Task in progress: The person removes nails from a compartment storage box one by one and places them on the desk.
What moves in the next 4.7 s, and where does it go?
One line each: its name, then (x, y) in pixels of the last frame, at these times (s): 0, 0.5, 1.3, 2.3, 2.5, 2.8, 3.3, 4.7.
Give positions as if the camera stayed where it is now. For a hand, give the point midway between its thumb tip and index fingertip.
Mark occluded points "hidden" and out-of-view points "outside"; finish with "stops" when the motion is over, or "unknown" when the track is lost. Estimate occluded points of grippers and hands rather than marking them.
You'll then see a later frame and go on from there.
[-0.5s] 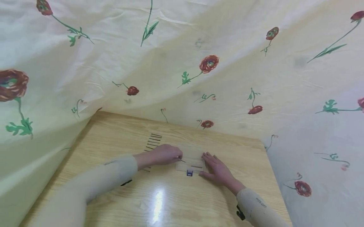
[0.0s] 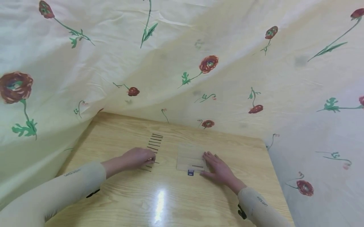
thin black nail: (154, 162) (146, 175) (146, 175) hidden hidden hidden hidden hidden
left hand: (159, 163) (149, 176) (149, 176) (192, 166) (201, 168) (204, 168) stops

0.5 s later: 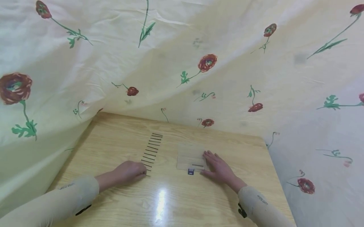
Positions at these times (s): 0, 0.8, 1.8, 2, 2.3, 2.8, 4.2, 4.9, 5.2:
thin black nail: hidden hidden hidden hidden hidden hidden (199, 168) (201, 163) (194, 157)
left hand: (149, 175) (149, 175) (192, 165) (201, 167) (204, 167) (204, 168) (204, 166) (205, 163) (197, 158)

